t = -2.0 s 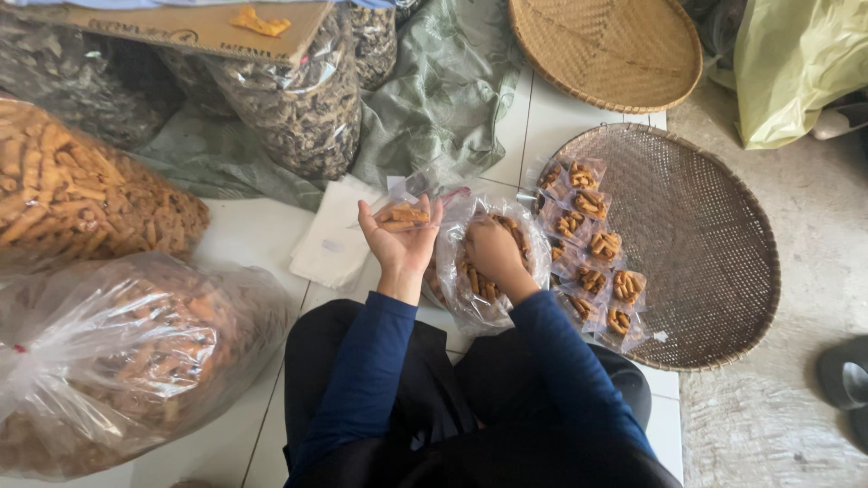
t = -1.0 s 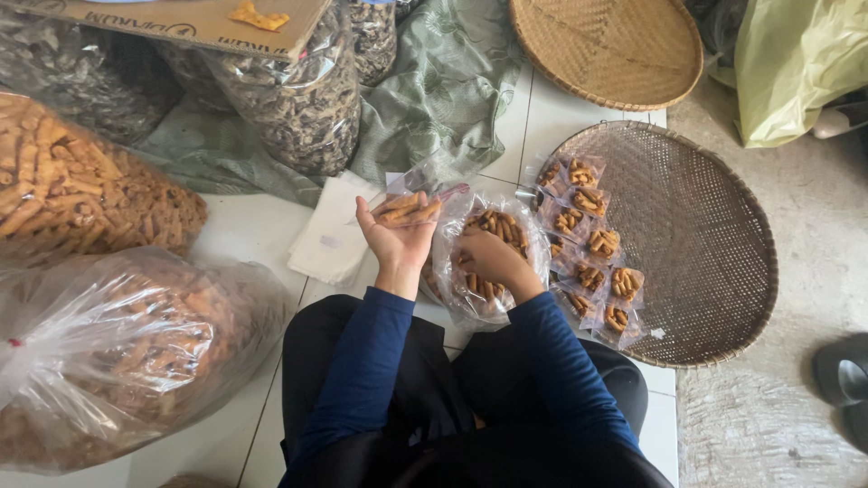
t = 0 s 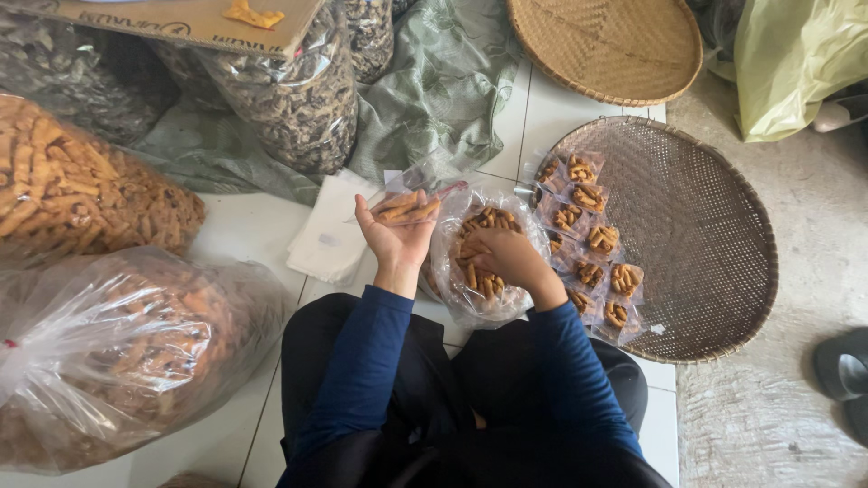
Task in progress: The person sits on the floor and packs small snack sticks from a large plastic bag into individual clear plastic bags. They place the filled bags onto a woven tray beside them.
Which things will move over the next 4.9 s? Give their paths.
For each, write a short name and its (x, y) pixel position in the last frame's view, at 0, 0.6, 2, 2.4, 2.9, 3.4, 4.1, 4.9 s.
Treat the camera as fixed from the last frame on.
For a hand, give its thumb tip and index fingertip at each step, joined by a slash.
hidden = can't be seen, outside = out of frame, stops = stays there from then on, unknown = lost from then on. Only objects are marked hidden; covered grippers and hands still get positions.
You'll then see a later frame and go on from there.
small clear bag of snack sticks: (406, 207) (408, 207) (404, 205) (407, 206) (409, 202) (412, 197) (436, 205) (677, 313)
left hand: (357, 200)/(397, 198) (358, 196)/(397, 195) (354, 195)/(387, 200) (357, 197)/(391, 194) (355, 190)/(395, 188) (376, 189)/(404, 172) (414, 191)/(426, 175) (386, 190)/(365, 160)
right hand: (478, 263)/(474, 248) (472, 272)/(463, 266) (455, 229)/(463, 225) (462, 217)/(464, 214) (463, 215)/(463, 212) (486, 245)/(484, 232) (482, 253)/(468, 215) (657, 294)/(665, 288)

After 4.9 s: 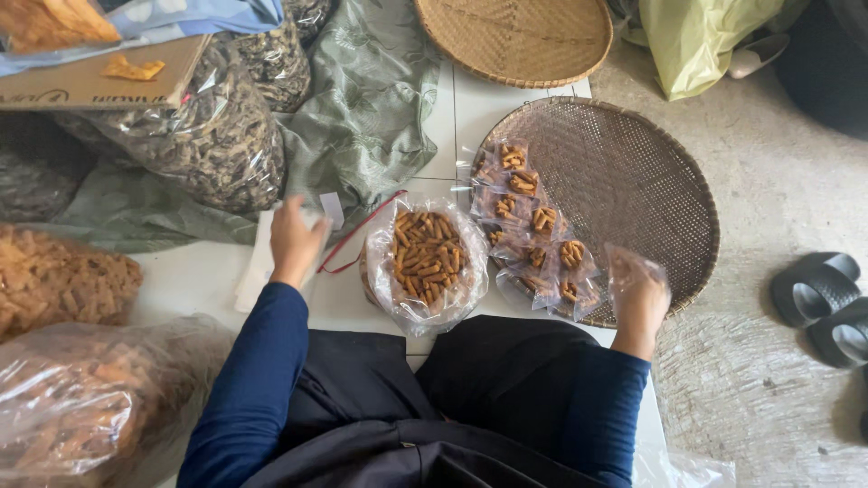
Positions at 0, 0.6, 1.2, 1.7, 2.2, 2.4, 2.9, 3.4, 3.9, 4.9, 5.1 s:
small clear bag of snack sticks: (635, 278) (612, 296) stops
small clear plastic bag: hidden hidden (299, 236) (317, 174) (436, 242) (438, 237) (416, 244) (492, 252) (268, 240) (349, 231) (358, 230)
left hand: (331, 214)/(304, 188) (312, 240)/(304, 223) (307, 239)/(311, 242) (333, 190)/(319, 183) (452, 283)/(422, 247) (463, 272)/(430, 239) (437, 301)/(400, 237) (457, 267)/(484, 213) (184, 220)/(192, 196) (285, 211)/(314, 211) (294, 209)/(321, 211)
right hand: (615, 263)/(621, 256) (585, 294)/(593, 292) (526, 243)/(531, 217) (513, 249)/(517, 223) (486, 266)/(465, 248) (476, 266)/(460, 251) (447, 290)/(435, 252) (464, 272)/(478, 218) (447, 274)/(428, 256) (413, 240)/(407, 219) (417, 233)/(412, 219)

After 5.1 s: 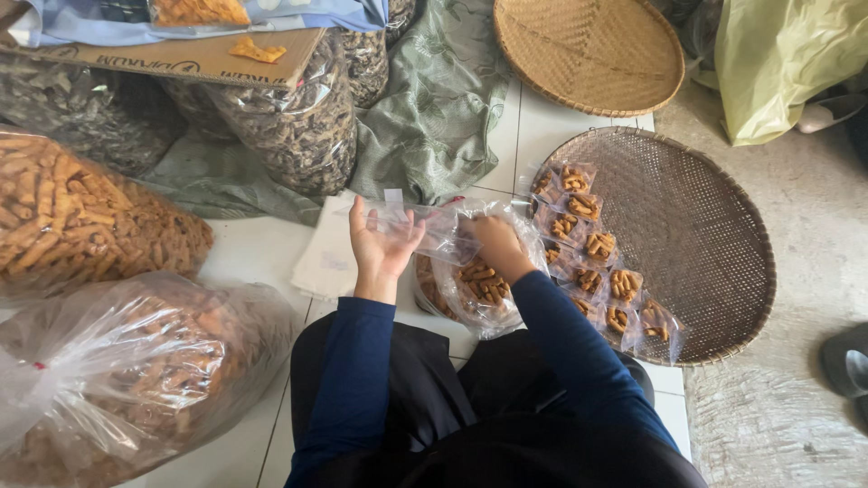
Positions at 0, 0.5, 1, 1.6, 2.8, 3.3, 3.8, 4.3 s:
small clear plastic bag: (411, 228) (414, 226) (403, 224) (360, 234) (399, 220) (406, 229) stops
short orange snack stick: hidden (505, 183) (437, 192) (437, 192) hidden hidden hidden hidden
left hand: (358, 199)/(377, 205) (365, 211)/(397, 208) (351, 213)/(387, 213) (310, 229)/(343, 224) (348, 213)/(378, 210) (365, 212)/(394, 209) stops
right hand: (463, 239)/(461, 225) (494, 218)/(494, 198) (514, 218)/(512, 206) (439, 175)/(435, 167) (503, 226)/(505, 218) (483, 265)/(474, 254) (500, 250)/(490, 240) (489, 254)/(470, 239)

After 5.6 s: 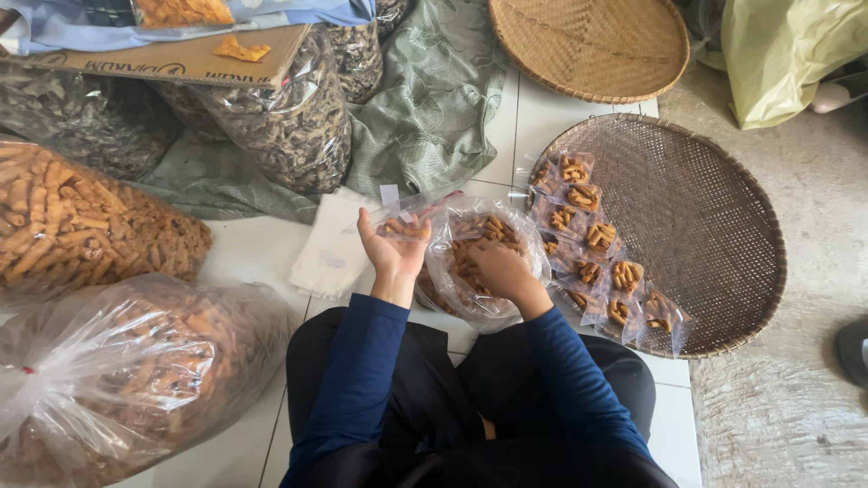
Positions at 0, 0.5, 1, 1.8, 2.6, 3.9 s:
orange snack stick: hidden (510, 213) (385, 227) (386, 228) (384, 223) (394, 223)
left hand: (359, 209)/(389, 208) (359, 209)/(392, 226) (351, 212)/(385, 219) stops
right hand: (479, 279)/(472, 257) (501, 218)/(508, 195) (476, 234)/(478, 217) (461, 275)/(459, 264) (472, 271)/(460, 252) (451, 257)/(451, 228)

